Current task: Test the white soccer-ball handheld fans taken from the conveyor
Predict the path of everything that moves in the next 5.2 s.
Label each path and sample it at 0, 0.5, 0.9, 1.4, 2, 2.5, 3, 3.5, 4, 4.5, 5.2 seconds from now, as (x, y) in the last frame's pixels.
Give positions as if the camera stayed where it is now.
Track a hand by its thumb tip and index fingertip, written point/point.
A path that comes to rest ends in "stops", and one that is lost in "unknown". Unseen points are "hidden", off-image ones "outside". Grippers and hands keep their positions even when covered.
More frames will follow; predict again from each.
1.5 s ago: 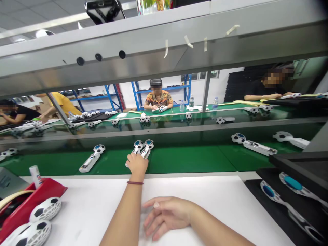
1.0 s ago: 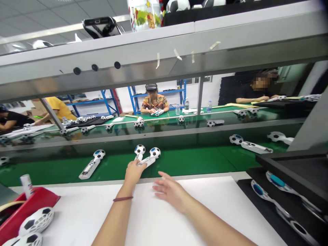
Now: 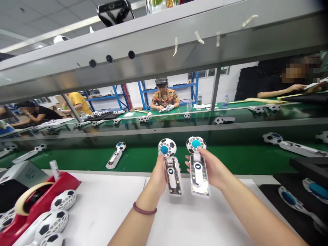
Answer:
white soccer-ball handheld fan: (171, 166) (172, 168) (176, 171) (178, 173) (178, 173) (177, 172) (178, 173) (178, 173) (178, 173) (178, 174) hidden
left hand: (165, 151)/(174, 156) (170, 159)/(172, 158) (177, 170)/(175, 164) (183, 180)/(176, 166) (184, 178)/(176, 166) (184, 178)/(176, 165) (184, 178)/(176, 166) (185, 182)/(177, 167) stops
right hand: (195, 147)/(190, 153) (197, 164)/(192, 158) (190, 167)/(190, 164) (191, 178)/(190, 163) (190, 178)/(188, 164) (190, 178)/(188, 165) (190, 180)/(188, 166) (191, 186)/(188, 166) (191, 186)/(187, 166) (190, 185)/(188, 166) (265, 134)/(249, 133)

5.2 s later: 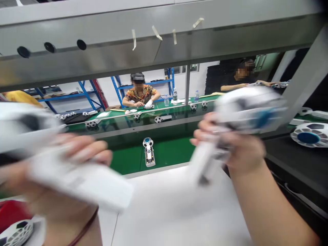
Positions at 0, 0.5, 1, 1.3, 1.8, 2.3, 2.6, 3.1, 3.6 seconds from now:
white soccer-ball handheld fan: (231, 130) (214, 123) (204, 118) (185, 135) (224, 128) stops
white soccer-ball handheld fan: hidden hidden (124, 140) (135, 140) (145, 139) hidden hidden hidden (184, 134)
white soccer-ball handheld fan: (149, 152) (149, 152) (149, 152) (149, 152) (165, 145) (149, 149) (147, 149) (148, 148) (151, 147)

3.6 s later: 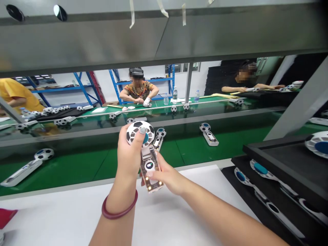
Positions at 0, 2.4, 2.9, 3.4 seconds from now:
white soccer-ball handheld fan: (147, 155) hidden (116, 138) (169, 141)
right hand: (145, 174)/(144, 152) (164, 161)/(160, 161) (163, 163)/(158, 163) (163, 165)/(158, 162)

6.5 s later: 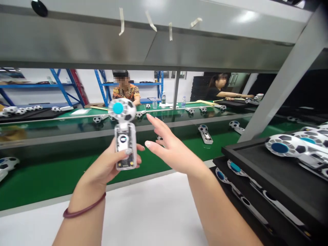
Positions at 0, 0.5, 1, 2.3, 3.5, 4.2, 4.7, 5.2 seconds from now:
white soccer-ball handheld fan: hidden (156, 147) (163, 149) (176, 152) (176, 152) hidden (146, 150) (140, 144)
left hand: (134, 150)/(134, 137) (161, 160)/(158, 142) (166, 160)/(165, 147) (177, 167)/(171, 144) (179, 174)/(169, 145) (161, 164)/(158, 148) unknown
right hand: (145, 144)/(146, 116) (161, 134)/(162, 108) (163, 131)/(166, 109) (165, 125)/(172, 102) (166, 126)/(173, 101) (169, 142)/(146, 121) (206, 110)/(187, 112) (200, 114)/(190, 113)

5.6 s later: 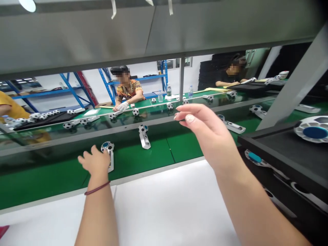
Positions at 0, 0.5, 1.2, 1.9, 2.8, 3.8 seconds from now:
white soccer-ball handheld fan: (108, 156) (129, 135) hidden hidden hidden hidden
left hand: (111, 149)/(101, 147) (134, 145)/(120, 130) (193, 164)/(174, 134) (194, 163)/(180, 137) (195, 171)/(176, 138) (200, 172)/(177, 136)
right hand: (187, 116)/(178, 110) (166, 130)/(169, 109) (183, 121)/(180, 103) (182, 121)/(181, 104) (182, 122)/(179, 104) (185, 118)/(180, 105)

